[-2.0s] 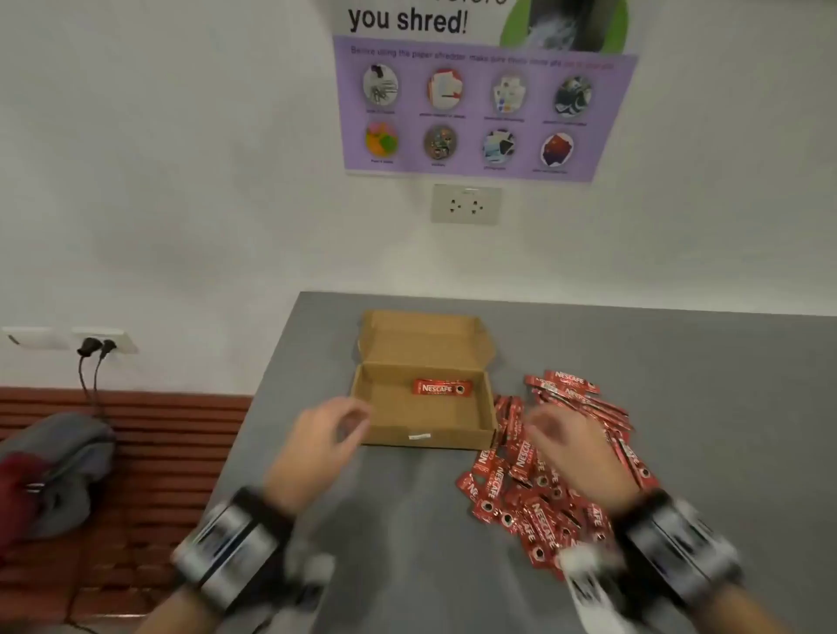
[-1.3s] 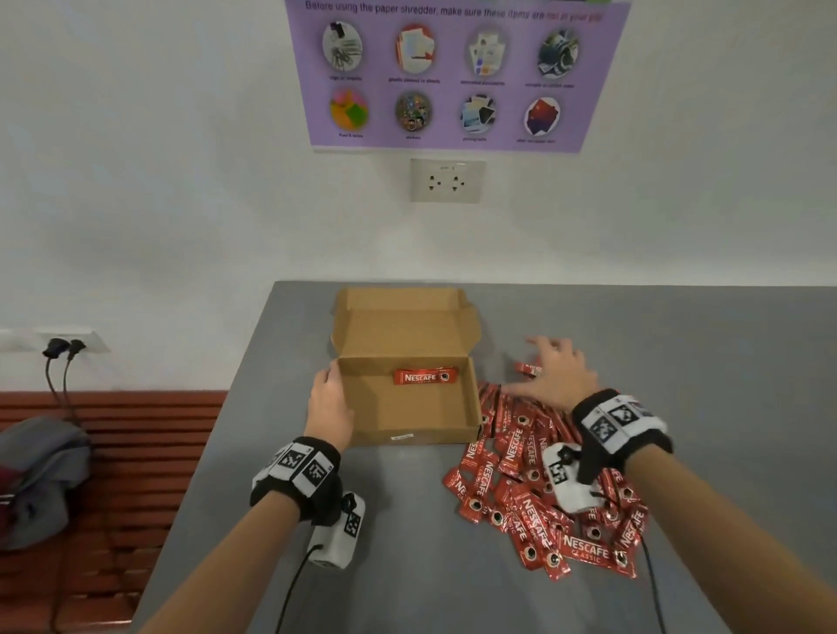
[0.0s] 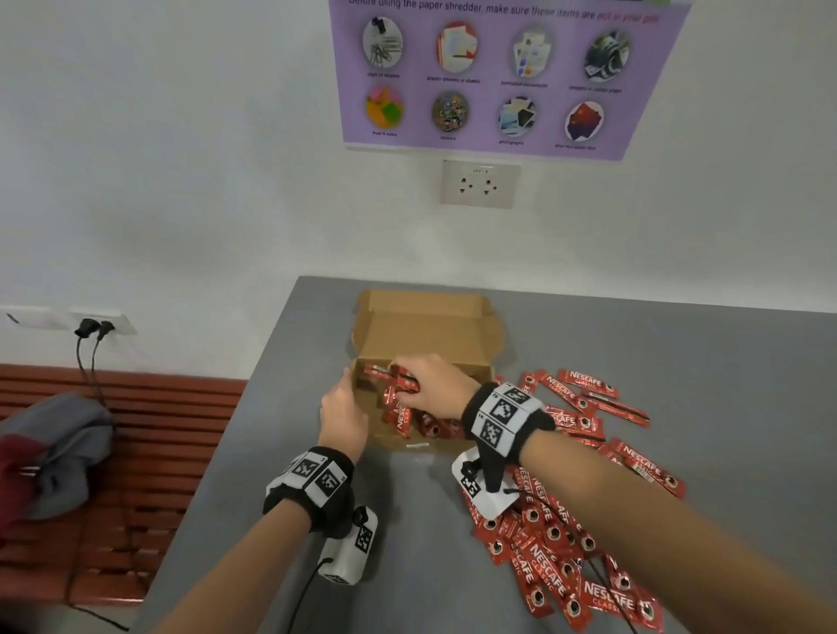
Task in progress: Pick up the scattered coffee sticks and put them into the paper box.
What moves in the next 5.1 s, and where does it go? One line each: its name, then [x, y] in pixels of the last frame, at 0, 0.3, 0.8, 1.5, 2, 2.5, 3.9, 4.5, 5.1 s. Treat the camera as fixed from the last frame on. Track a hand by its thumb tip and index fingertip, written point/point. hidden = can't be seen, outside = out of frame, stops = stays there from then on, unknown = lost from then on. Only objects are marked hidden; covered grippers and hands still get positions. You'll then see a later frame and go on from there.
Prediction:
bunch of red coffee sticks: [398, 395] [393, 411] [421, 408] [421, 408] hidden hidden hidden hidden hidden
bunch of red coffee sticks: hidden hidden [537, 401] [520, 370] [409, 366] [425, 405] hidden hidden hidden
bunch of red coffee sticks: hidden hidden hidden hidden hidden hidden [477, 490] [473, 507] [436, 390]
right hand: [394, 395]/[394, 387] [384, 409]/[378, 371] [519, 412]/[548, 379] [523, 382]/[528, 389] [410, 365]/[417, 360] [545, 477]/[575, 423] [468, 490]/[439, 450] [463, 491]/[429, 481] [423, 387]/[419, 358]

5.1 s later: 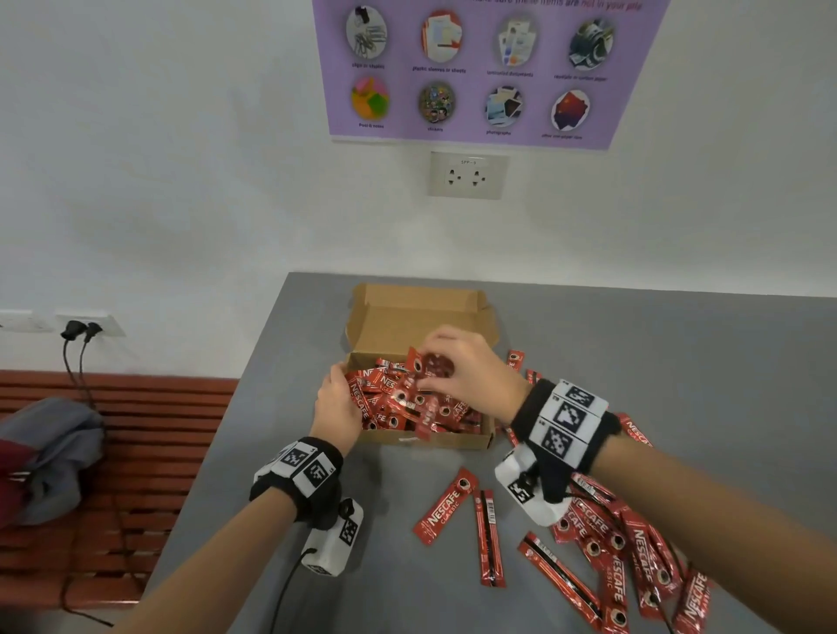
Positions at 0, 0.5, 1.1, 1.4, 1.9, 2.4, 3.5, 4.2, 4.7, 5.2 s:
bunch of red coffee sticks: hidden [533, 400] [527, 417] [523, 388] [418, 383] hidden hidden hidden hidden hidden
bunch of red coffee sticks: hidden hidden hidden hidden hidden hidden hidden hidden [562, 555] [547, 547]
red Nescafe coffee stick: [489, 537] [489, 537] [489, 537] [489, 537] [489, 537] [489, 537] [489, 537] [413, 538] hidden hidden
right hand: [416, 378]/[411, 350] [572, 417]/[609, 401] [500, 465]/[500, 418] [521, 391]/[520, 389] [415, 391]/[419, 358] [534, 618]/[437, 540] [435, 422]/[442, 412] [432, 519]/[421, 502] [470, 448]/[460, 393] [574, 571]/[495, 533]

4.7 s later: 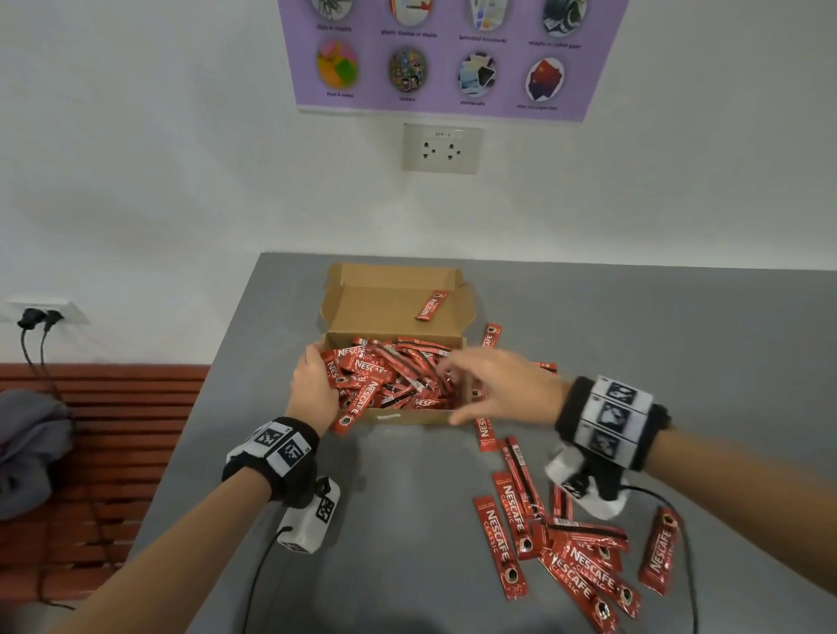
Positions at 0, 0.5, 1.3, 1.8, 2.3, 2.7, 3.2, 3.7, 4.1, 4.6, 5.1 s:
bunch of red coffee sticks: [536, 520] [522, 513] [452, 382] hidden hidden hidden hidden hidden hidden hidden hidden
bunch of red coffee sticks: [512, 382] [512, 382] [512, 382] [512, 382] [489, 394] [494, 402] [398, 313] [394, 357] hidden hidden hidden
bunch of red coffee sticks: hidden hidden hidden hidden hidden hidden hidden hidden [490, 434] [505, 482] [489, 479]
right hand: [447, 422]/[437, 370] [549, 535]/[473, 503] [451, 377]/[447, 376] [509, 322]/[501, 305] [471, 432]/[476, 360] [478, 404]/[475, 370] [404, 333]/[388, 301] [444, 490]/[432, 453] [505, 437]/[496, 436] [518, 483]/[510, 464] [506, 491]/[506, 477]

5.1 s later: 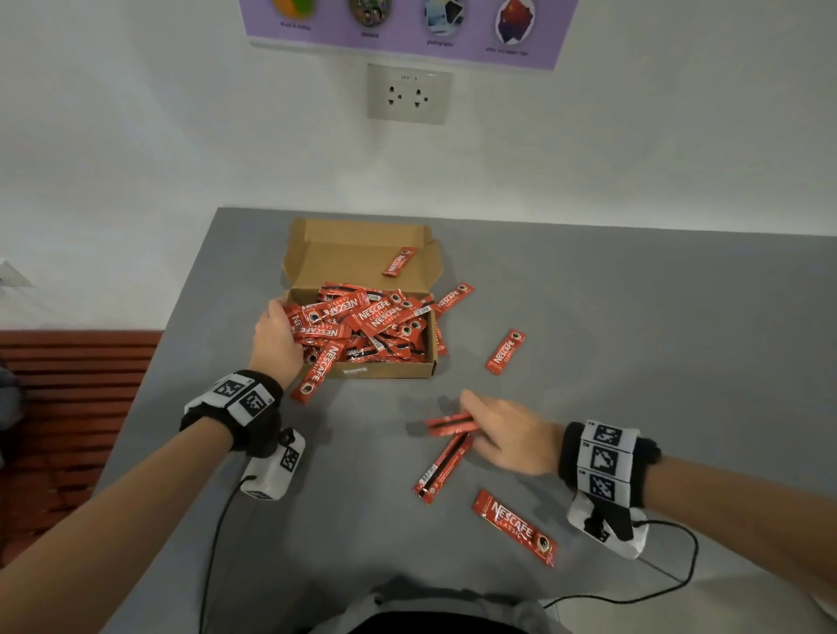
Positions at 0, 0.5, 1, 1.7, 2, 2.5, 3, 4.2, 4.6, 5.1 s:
bunch of red coffee sticks: [452, 426] [451, 447] [498, 455] [562, 450] [492, 405] [484, 334] [452, 312] [318, 308] [342, 317] [342, 317]
right hand: [469, 437]/[468, 423] [461, 450]/[458, 437] [499, 465]/[493, 458] [561, 460]/[551, 444] [495, 413]/[487, 400] [491, 341]/[489, 325] [434, 342]/[453, 312] [327, 331]/[323, 299] [438, 329]/[459, 337] [461, 309]/[474, 316]

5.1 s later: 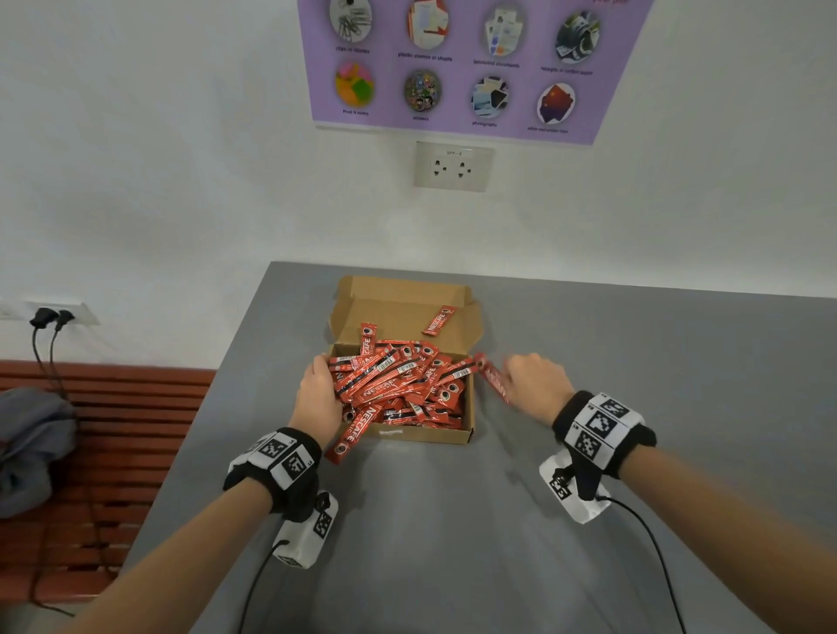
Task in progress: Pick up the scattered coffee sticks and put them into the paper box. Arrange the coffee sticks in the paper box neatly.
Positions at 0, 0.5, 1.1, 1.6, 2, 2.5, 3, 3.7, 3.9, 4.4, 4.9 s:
left hand: [340, 390]/[331, 360] [344, 399]/[335, 366] [340, 402]/[332, 364] [414, 436]/[425, 369] [393, 415]/[384, 418] [375, 498]/[390, 443] [368, 471]/[387, 440] [396, 434]/[392, 440] [389, 352]/[386, 361] [450, 381]/[458, 350] [420, 351]/[433, 331]
right hand: [499, 372]/[512, 379] [494, 347]/[492, 351] [450, 370]/[447, 370] [433, 345]/[436, 349] [442, 326]/[437, 324] [468, 369]/[477, 368] [468, 396]/[472, 367] [464, 371]/[470, 382] [475, 342]/[473, 347] [496, 351]/[493, 351] [477, 375]/[483, 366]

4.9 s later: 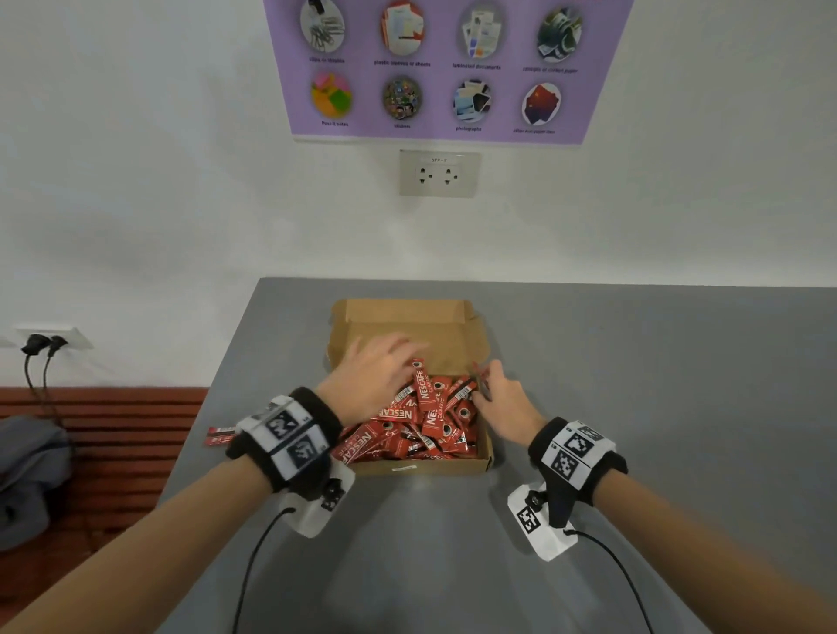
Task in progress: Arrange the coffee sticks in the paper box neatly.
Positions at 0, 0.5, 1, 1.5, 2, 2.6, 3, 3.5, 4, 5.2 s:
red Nescafe coffee stick: [225, 435] [251, 440] [272, 443] [260, 429] [301, 398] [351, 362] [384, 338] stops
red Nescafe coffee stick: hidden hidden hidden hidden hidden hidden hidden [338, 564] [367, 579] [391, 546]
left hand: [411, 368]/[424, 346] [289, 416]/[284, 409] [297, 428]/[293, 414] [271, 421]/[274, 384] [282, 410]/[287, 394] [381, 357]/[403, 358] [340, 369]/[365, 362] [362, 375]/[367, 384] [372, 584]/[398, 493] [366, 548]/[377, 524]
right hand: [472, 388]/[478, 379] [475, 388]/[478, 378] [476, 383]/[485, 379] [454, 359]/[450, 352] [433, 349]/[434, 323] [400, 453]/[374, 394] [392, 449]/[364, 406] [414, 361]/[415, 349] [427, 389]/[419, 366] [464, 395]/[458, 378]

